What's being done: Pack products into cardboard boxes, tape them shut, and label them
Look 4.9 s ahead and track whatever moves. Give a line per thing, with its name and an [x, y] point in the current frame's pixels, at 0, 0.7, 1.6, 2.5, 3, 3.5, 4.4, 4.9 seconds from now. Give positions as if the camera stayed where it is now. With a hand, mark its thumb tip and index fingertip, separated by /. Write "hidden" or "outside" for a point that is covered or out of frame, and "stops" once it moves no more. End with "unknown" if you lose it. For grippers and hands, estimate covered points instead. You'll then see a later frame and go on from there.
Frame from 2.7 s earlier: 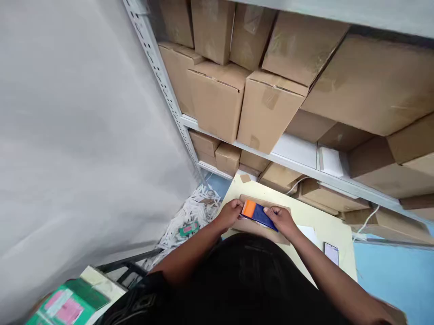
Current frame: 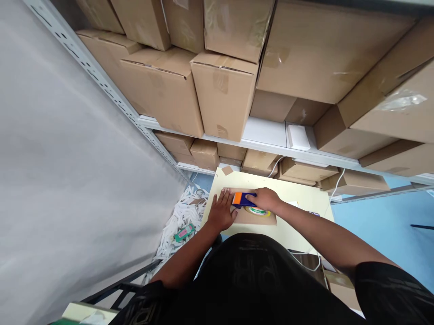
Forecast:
orange and blue tape dispenser: [249, 202] [290, 207] [289, 218] [289, 221] [289, 221] [288, 219] [309, 247] [281, 254]
left hand: [236, 210]/[234, 192] [237, 208]/[235, 192] [237, 207]/[235, 191] [234, 222]/[231, 217] [233, 204]/[229, 209] [231, 204]/[230, 201] [309, 228]/[297, 232] [281, 211]/[280, 207]
right hand: [245, 197]/[252, 197] [286, 200]/[297, 208] [283, 205]/[291, 213] [270, 233]/[270, 220] [276, 214]/[275, 215] [286, 225]/[288, 227] [312, 245]/[309, 258] [289, 246]/[278, 252]

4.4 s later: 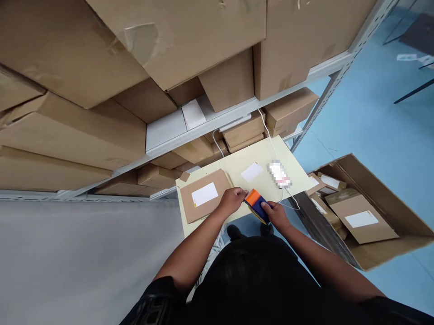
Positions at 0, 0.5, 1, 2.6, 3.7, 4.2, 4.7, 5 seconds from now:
orange and blue tape dispenser: [258, 206] [252, 222] [241, 225] hidden [237, 206] [237, 222] [235, 209] [234, 201]
small flat cardboard box: [206, 196] [206, 196] [206, 196] [203, 200] [204, 196] [199, 191] [191, 189] [193, 191]
left hand: [249, 190]/[244, 199] [240, 184]/[239, 180] [231, 178]/[230, 174] [220, 227]/[205, 209] [215, 234]/[209, 210] [214, 217]/[208, 201] [206, 218]/[201, 200] [204, 220]/[203, 204]
right hand: [260, 202]/[267, 213] [257, 209]/[252, 220] [245, 213]/[241, 221] unknown

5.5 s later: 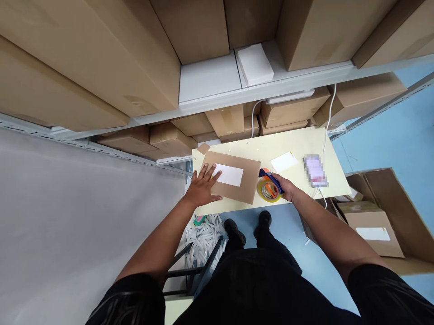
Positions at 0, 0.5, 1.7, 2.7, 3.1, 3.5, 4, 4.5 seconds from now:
orange and blue tape dispenser: [270, 185] [274, 226] [266, 225] [296, 212] [299, 193] [289, 165] [203, 75] [205, 75]
small flat cardboard box: [229, 177] [236, 178] [237, 179] [235, 178] [235, 184] [232, 185] [228, 186] [224, 188]
left hand: [221, 199]/[221, 172] [231, 197]/[221, 171] [239, 215]/[236, 187] [240, 207]/[236, 187] [231, 211]/[232, 190] [224, 212]/[227, 192] [219, 214]/[223, 193] [216, 214]/[218, 195]
right hand: [271, 173]/[267, 179] [279, 212]/[271, 217] [262, 211]/[263, 218] [298, 206]/[302, 219] [305, 181]/[298, 188] [297, 156]/[293, 167] [189, 80]/[214, 81] [229, 120]/[239, 118]

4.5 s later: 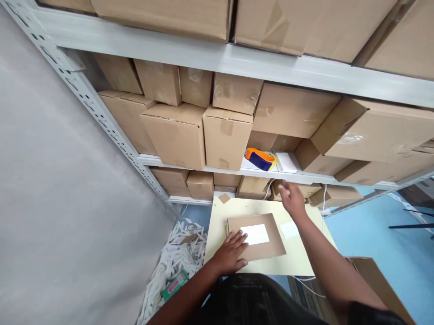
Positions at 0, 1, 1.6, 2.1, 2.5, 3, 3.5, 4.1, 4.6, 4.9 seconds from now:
small flat cardboard box: [256, 237] [268, 242] [262, 236] stops
white shipping label: [290, 229] [290, 229] [290, 229] [290, 229] [290, 229] [290, 229] [289, 224] [300, 218] [314, 217] [302, 212]
left hand: [245, 263]/[249, 243] [245, 254]/[240, 241] unknown
right hand: [280, 187]/[280, 187] [297, 241]/[287, 240] [288, 244]/[285, 235] [294, 243]/[287, 242] [291, 253]/[290, 259] [301, 254]/[298, 258] [309, 254]/[305, 258] [315, 237]/[311, 241] [327, 207]/[318, 208] [314, 203]/[306, 204]

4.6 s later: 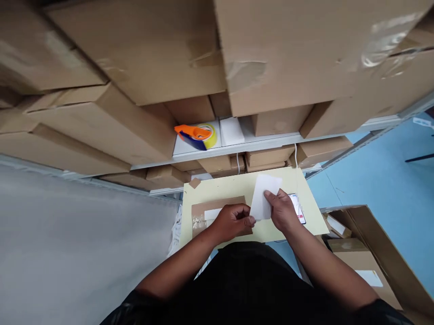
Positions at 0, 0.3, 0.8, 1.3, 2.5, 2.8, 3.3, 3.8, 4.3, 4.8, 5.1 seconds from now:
white shipping label: [265, 197] [245, 197] [231, 199] [215, 217] [232, 270] [227, 248] [229, 264] [221, 230] [217, 223] [218, 218] [220, 214]
left hand: [257, 217]/[253, 221] [220, 228]/[223, 231] [204, 239]/[209, 238] [197, 234]/[200, 240] [184, 261]/[187, 261] [186, 259]/[189, 261] [186, 272]/[190, 267] [183, 257]/[190, 258] [187, 248]/[194, 254] [187, 246]/[194, 248] [191, 251]/[193, 249]
right hand: [266, 191]/[262, 189] [234, 196]/[237, 193] [212, 202]/[218, 197] [199, 235]/[195, 221] [189, 264]/[198, 254] [191, 257]/[202, 250] [190, 273]/[200, 265] [200, 253]/[205, 232] [201, 257]/[190, 256] [205, 252]/[184, 251] [207, 250]/[185, 248]

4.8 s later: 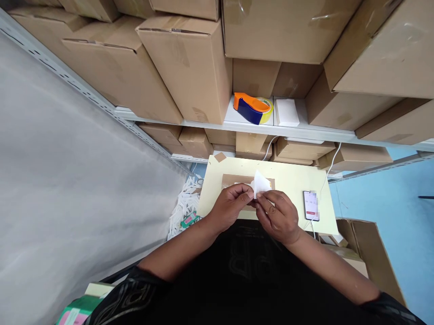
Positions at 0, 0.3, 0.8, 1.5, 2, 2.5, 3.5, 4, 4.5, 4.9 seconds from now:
white shipping label: [262, 185] [263, 182] [265, 178] [265, 178] [265, 181] [264, 185] [257, 187] [253, 190] [260, 202] [251, 201]
label backing paper: hidden hidden hidden hidden hidden hidden hidden hidden [252, 201] [183, 213]
left hand: [256, 193]/[254, 198] [259, 197]/[254, 199] [256, 194]/[253, 197] [255, 194]/[252, 197] [254, 197]/[253, 200] [255, 202]/[253, 204] [256, 202]/[254, 205] [254, 201]/[253, 204] [250, 212]/[247, 213] [180, 219]/[181, 221]
right hand: [259, 205]/[255, 195] [259, 205]/[256, 193] [259, 202]/[253, 191] [260, 200]/[253, 191] [261, 204]/[253, 193] [259, 208]/[254, 196] [260, 203]/[256, 200] [259, 204]/[256, 201] [272, 197]/[270, 201] [266, 194]/[265, 198]

